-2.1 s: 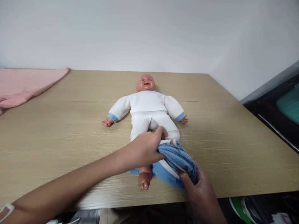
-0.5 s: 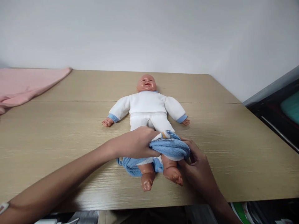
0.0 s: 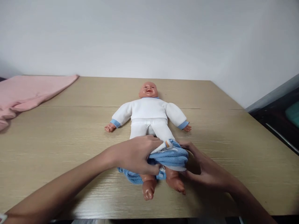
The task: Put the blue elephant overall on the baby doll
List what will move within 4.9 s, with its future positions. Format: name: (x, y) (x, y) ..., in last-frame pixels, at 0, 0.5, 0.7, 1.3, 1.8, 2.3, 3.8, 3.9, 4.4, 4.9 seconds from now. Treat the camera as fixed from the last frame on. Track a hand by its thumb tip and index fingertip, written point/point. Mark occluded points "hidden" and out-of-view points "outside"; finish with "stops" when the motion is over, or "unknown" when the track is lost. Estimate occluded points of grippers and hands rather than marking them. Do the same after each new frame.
blue elephant overall: (164, 160) (154, 159) (153, 157) (157, 151) (152, 137) (151, 139) (150, 130) (149, 130) (152, 131) (156, 133)
left hand: (160, 170)/(164, 161) (137, 160)/(133, 147) (132, 161)/(131, 157) (139, 148)/(140, 142) (137, 121)/(136, 123) (136, 119)/(137, 119) (141, 101)/(141, 105) (140, 102)/(140, 107) (135, 112)/(136, 113) (132, 112)/(132, 116)
right hand: (179, 170)/(174, 147) (176, 151)/(175, 145) (173, 139)/(172, 139) (164, 130)/(165, 127) (162, 116)/(164, 116) (162, 117)/(163, 117) (158, 108)/(158, 108) (159, 109)/(160, 110) (170, 112)/(165, 111) unknown

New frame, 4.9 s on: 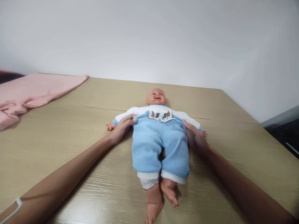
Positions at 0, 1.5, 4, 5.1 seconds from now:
blue elephant overall: (160, 143) (155, 143) (156, 145) (155, 148)
left hand: (137, 119)/(137, 122) (132, 122)/(133, 121) (146, 102)/(144, 109) (171, 116)/(169, 109)

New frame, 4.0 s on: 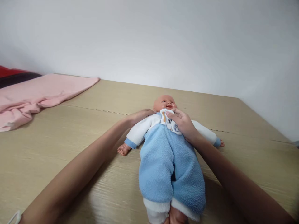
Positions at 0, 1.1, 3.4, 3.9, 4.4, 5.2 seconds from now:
baby doll: (168, 142) (166, 143) (164, 142) (163, 143) (162, 142) (166, 145)
blue elephant overall: (171, 161) (169, 163) (165, 163) (163, 166) (163, 165) (167, 165)
left hand: (160, 110)/(156, 116) (189, 128)/(185, 119) (186, 116)/(183, 116) (180, 114)/(182, 114) (174, 114)/(175, 114) (179, 121)/(178, 120)
right hand: (164, 112)/(165, 114) (206, 143)/(208, 131) unknown

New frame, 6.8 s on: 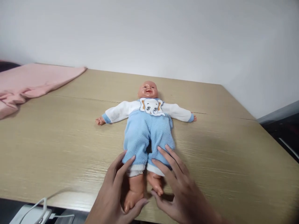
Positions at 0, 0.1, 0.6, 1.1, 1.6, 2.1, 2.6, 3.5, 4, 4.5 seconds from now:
blue elephant overall: (149, 135) (149, 135) (149, 137) (149, 138) (149, 136) (149, 139) (150, 140) (147, 144) (148, 143) (143, 140)
left hand: (141, 193)/(134, 159) (136, 189)/(134, 161) (129, 195)/(120, 159) (125, 184)/(122, 162) (154, 201)/(149, 170) (145, 178)/(149, 177) (130, 116)/(127, 112) (168, 117)/(169, 104) (166, 108)/(166, 101) (151, 92)/(147, 93)
right hand: (159, 188)/(151, 161) (168, 186)/(153, 164) (151, 188)/(146, 161) (139, 186)/(132, 171) (162, 191)/(173, 164) (167, 190)/(165, 180) (190, 129)/(191, 123) (186, 121)/(194, 116) (179, 111)/(183, 100) (163, 120)/(161, 117)

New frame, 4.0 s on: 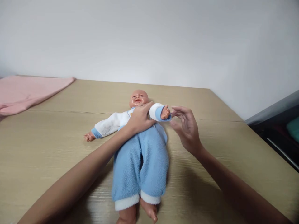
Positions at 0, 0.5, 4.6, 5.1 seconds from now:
blue elephant overall: (141, 157) (135, 155) hidden (114, 158)
left hand: (158, 117)/(157, 110) (140, 103)/(137, 104) unknown
right hand: (170, 121)/(172, 110) (155, 132)/(152, 128) (143, 125)/(143, 122) (134, 125)/(134, 116)

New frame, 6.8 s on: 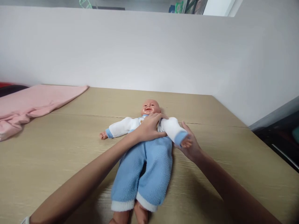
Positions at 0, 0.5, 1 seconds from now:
left hand: (168, 133)/(169, 119) (128, 117)/(126, 119) (139, 125)/(135, 123)
right hand: (179, 118)/(169, 126) (170, 126)/(166, 129) (164, 132)/(164, 126)

